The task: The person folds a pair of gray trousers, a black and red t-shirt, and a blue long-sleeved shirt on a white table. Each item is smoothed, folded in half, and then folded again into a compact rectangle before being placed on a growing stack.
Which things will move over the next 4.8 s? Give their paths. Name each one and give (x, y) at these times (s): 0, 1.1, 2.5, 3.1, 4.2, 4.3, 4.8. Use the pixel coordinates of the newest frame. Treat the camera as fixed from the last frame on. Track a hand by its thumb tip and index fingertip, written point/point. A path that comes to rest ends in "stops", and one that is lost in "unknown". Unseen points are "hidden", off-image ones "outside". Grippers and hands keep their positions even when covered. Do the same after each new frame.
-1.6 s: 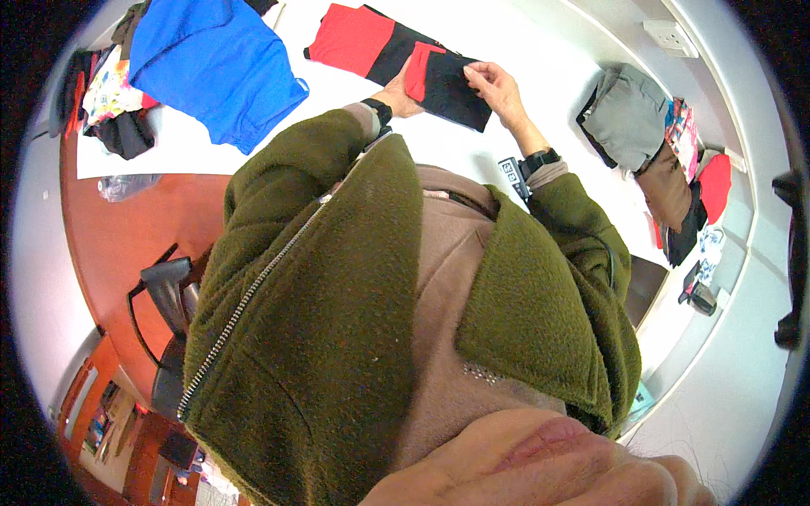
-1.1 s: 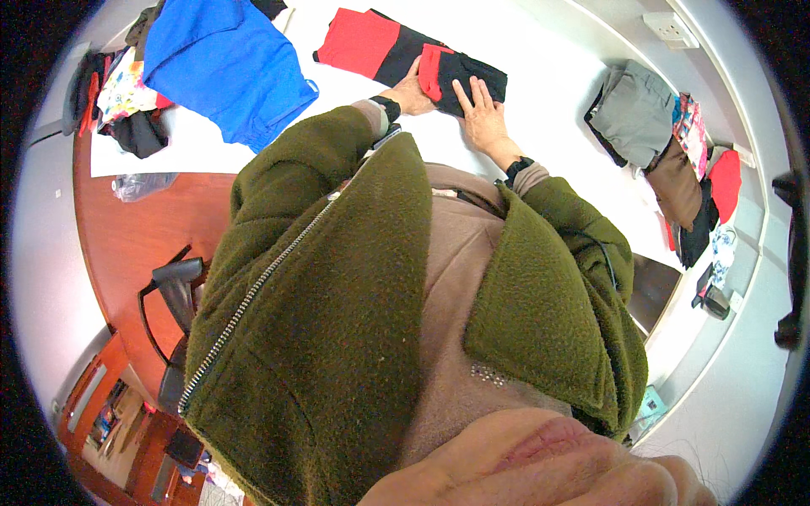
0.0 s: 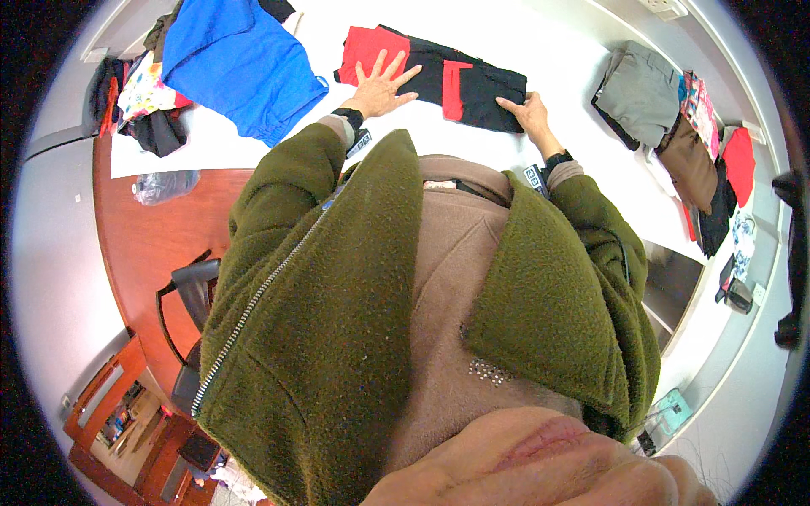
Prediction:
black and red t-shirt: (432, 76) (454, 90) (441, 84) (421, 85) (474, 106) (490, 112) (668, 93)
right hand: (499, 99)/(518, 99) (481, 72)/(495, 66) (484, 94)/(509, 96) (456, 91)/(471, 97) (490, 117)/(481, 112) (503, 124)/(493, 118) (634, 107)/(625, 90)

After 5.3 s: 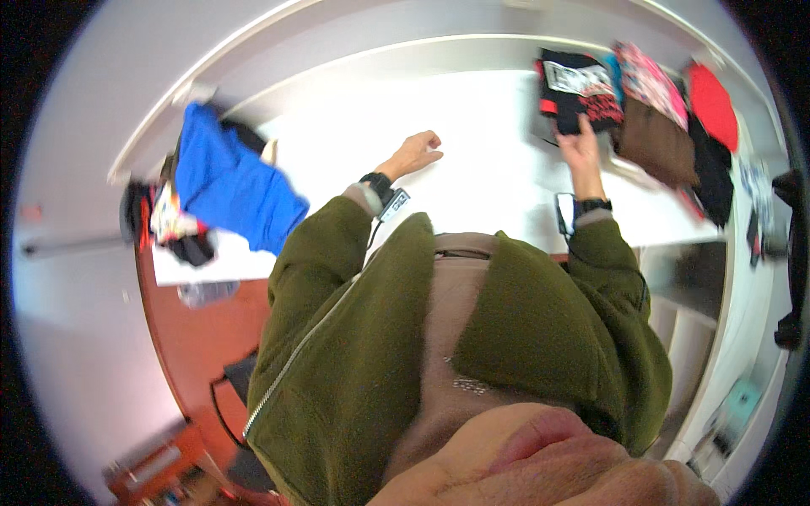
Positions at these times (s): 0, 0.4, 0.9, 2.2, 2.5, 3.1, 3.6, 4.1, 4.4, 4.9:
black and red t-shirt: (580, 91) (555, 94) stops
blue trousers: (235, 185) (235, 185) (220, 205) (318, 216) (326, 200) (343, 189) (356, 179) (378, 193) (391, 196) (387, 199)
left hand: (442, 154)/(439, 143) (375, 148)/(366, 141) (316, 210)/(292, 201) (347, 186)/(337, 174) (302, 175)/(303, 176) (302, 201)/(279, 202) (318, 201)/(308, 190) (303, 195)/(308, 190) (303, 205)/(309, 201) (321, 203)/(313, 191)
right hand: (582, 114)/(575, 107) (529, 153)/(522, 155) (477, 164)/(472, 165) (419, 206)/(409, 181) (471, 161)/(466, 134) (481, 168)/(483, 145) (479, 185)/(472, 173) (522, 207)/(521, 201) (566, 229)/(566, 223) (565, 226)/(564, 219)

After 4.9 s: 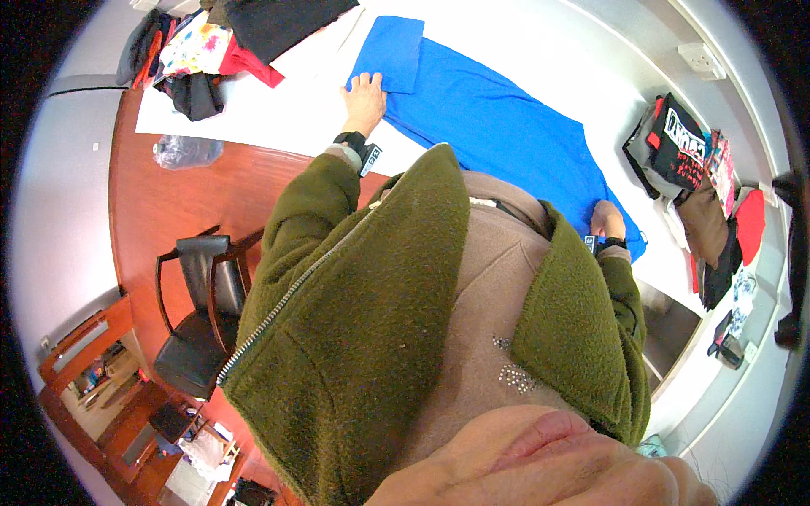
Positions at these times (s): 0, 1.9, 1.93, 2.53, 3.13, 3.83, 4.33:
blue trousers: (500, 129) (523, 156) (523, 156) (517, 147) (496, 92) (494, 100) (515, 104)
left hand: (381, 93)/(378, 77) (506, 127)/(504, 110) (507, 128)/(505, 109) (475, 82)/(469, 69) unknown
right hand: (597, 233)/(598, 226) (513, 104)/(501, 96) (513, 105)/(500, 98) (524, 105)/(511, 95) unknown

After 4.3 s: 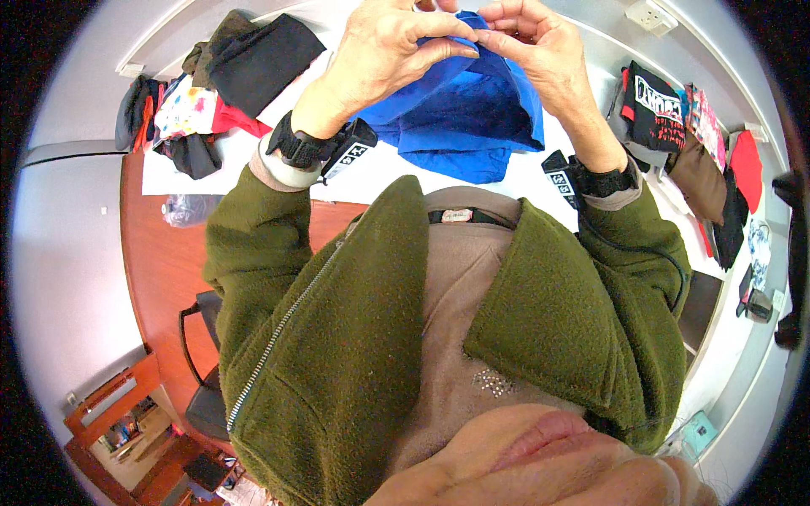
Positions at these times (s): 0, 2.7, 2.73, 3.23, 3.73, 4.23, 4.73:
blue trousers: (462, 111) (474, 54) (474, 50) (347, 66) (362, 91) (402, 63) (405, 105)
right hand: (484, 34)/(483, 18) (498, 69)/(507, 64) (500, 69)/(510, 64) (557, 93)/(564, 86) (582, 132)/(582, 121) (655, 92)/(659, 80) (543, 176)/(537, 169)

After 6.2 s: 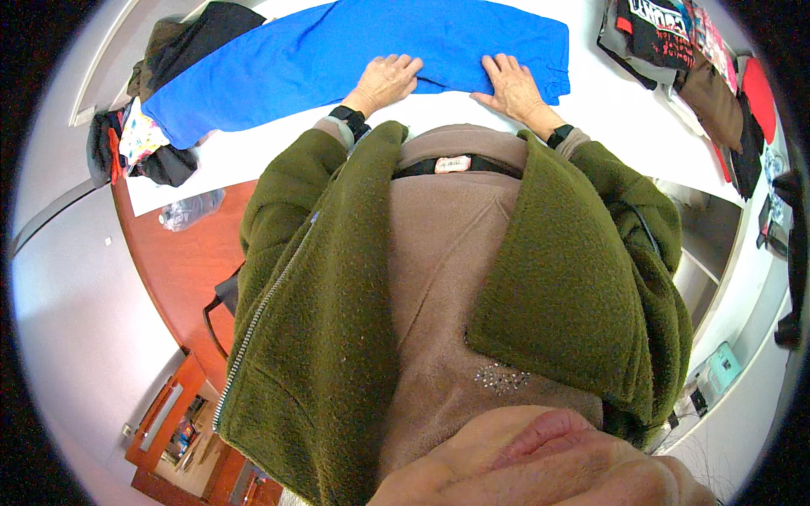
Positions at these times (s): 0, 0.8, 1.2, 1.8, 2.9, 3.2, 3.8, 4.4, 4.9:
left hand: (415, 75)/(414, 67) (450, 104)/(467, 89) (423, 90)/(422, 82) (328, 96)/(321, 92) (453, 87)/(466, 67) (453, 70)/(455, 43) (434, 25)/outside (462, 49)/(461, 15) unknown
right hand: (476, 93)/(484, 64) (474, 71)/(465, 51) (510, 88)/(498, 50) (526, 106)/(523, 70) (479, 79)/(472, 52) (496, 72)/(500, 44) (495, 73)/(500, 44) (496, 72)/(500, 44) (544, 60)/(568, 50)

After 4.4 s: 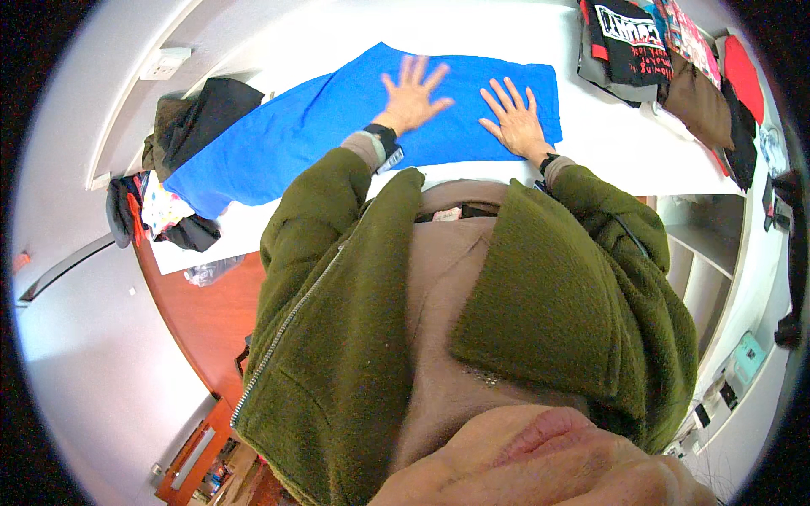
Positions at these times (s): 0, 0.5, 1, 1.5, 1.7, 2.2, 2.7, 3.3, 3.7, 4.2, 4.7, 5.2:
blue trousers: (364, 106) (368, 110) (367, 112) (346, 120) (341, 120) (337, 123) (336, 126) (341, 127) (364, 124) (403, 114) (403, 122) (406, 123)
right hand: (484, 121)/(484, 92) (527, 100)/(549, 84) (532, 104)/(532, 103) (485, 100)/(488, 68) (452, 114)/(454, 80) (455, 119)/(447, 93) (453, 124)/(450, 93) (466, 122)/(459, 92) (503, 115)/(487, 85) (542, 115)/(534, 86) (486, 117)/(457, 78) (485, 120)/(441, 79)

